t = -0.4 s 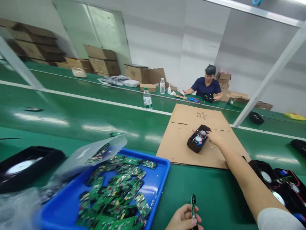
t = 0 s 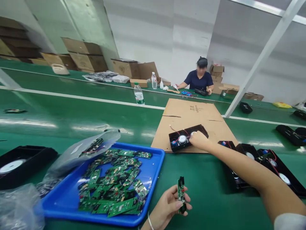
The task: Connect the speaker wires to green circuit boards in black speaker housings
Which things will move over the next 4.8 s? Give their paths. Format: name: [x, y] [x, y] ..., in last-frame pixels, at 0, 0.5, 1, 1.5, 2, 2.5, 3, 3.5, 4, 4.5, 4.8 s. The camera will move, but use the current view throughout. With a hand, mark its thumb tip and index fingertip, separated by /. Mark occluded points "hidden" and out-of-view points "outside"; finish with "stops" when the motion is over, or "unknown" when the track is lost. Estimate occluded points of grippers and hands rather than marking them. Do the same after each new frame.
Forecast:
black speaker housing: [188, 139] [200, 194] [198, 190] stops
green circuit board: [181, 195] [153, 214] [156, 209] [165, 207] [169, 207] [171, 214] [173, 220] [180, 203] [183, 199] [185, 199] [188, 202]
left hand: [182, 203]/[186, 191] [153, 222]/[159, 207] [157, 214]/[161, 201] [169, 217]/[169, 200] [175, 217]/[175, 201] [174, 228]/[175, 220] [179, 227]/[177, 216] [188, 207]/[183, 199] [188, 200]/[186, 190] [189, 202]/[189, 190] [189, 206]/[191, 191]
right hand: [192, 142]/[193, 143] [211, 208]/[206, 214] [180, 181]/[179, 168] [173, 200]/[169, 208] [179, 201]/[173, 207] [179, 209]/[175, 217] [205, 192]/[204, 192] [211, 192]/[209, 193] [196, 196]/[193, 201] [195, 196]/[192, 202] [195, 199]/[193, 206]

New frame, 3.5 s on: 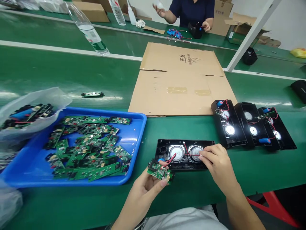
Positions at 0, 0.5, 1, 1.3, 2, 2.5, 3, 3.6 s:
green circuit board: [160, 171] [165, 166] [169, 165] [171, 168] [176, 169] [170, 168] [174, 162] [177, 163]
left hand: [168, 176]/[166, 166] [170, 168]/[170, 156] [173, 168]/[174, 155] [172, 172]/[176, 157] [177, 170]/[185, 159] [177, 168]/[177, 160] [180, 163]/[180, 155] [180, 165]/[184, 157]
right hand: [199, 155]/[197, 157] [181, 161]/[178, 166] [180, 162]/[177, 167] [180, 164]/[178, 170] [181, 163]/[182, 164] [186, 148]/[185, 144] [188, 161]/[185, 165] [186, 161]/[188, 161]

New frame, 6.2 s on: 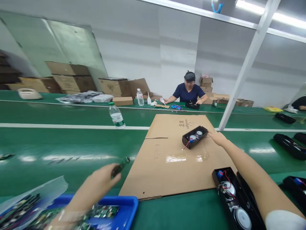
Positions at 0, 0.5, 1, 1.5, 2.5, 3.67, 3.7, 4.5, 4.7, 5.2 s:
black speaker housing: [195, 137] [195, 138] outside outside stops
right hand: [210, 137]/[208, 135] [199, 141]/[200, 140] outside outside unknown

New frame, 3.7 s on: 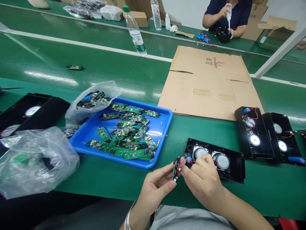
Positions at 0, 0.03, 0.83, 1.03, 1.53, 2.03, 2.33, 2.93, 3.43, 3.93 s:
green circuit board: [176, 169] [176, 169] [192, 183] [201, 171] [206, 161] [206, 163] [206, 166] [202, 170] [204, 162] [206, 160]
left hand: [176, 183]/[177, 163] [176, 184]/[177, 163] [199, 191]/[197, 179] [208, 177]/[205, 165] [208, 166]/[208, 157] [209, 166]/[210, 158] [208, 167]/[215, 161] [205, 171]/[209, 163] [207, 166]/[207, 162] [210, 164]/[208, 159]
right hand: [186, 171]/[180, 169] [187, 172]/[180, 168] [221, 166]/[215, 165] [218, 162]/[213, 163] [218, 162]/[211, 163] [216, 164]/[211, 169] [214, 165]/[209, 161] [211, 160]/[210, 153] [220, 157]/[218, 158] [217, 161]/[210, 164]

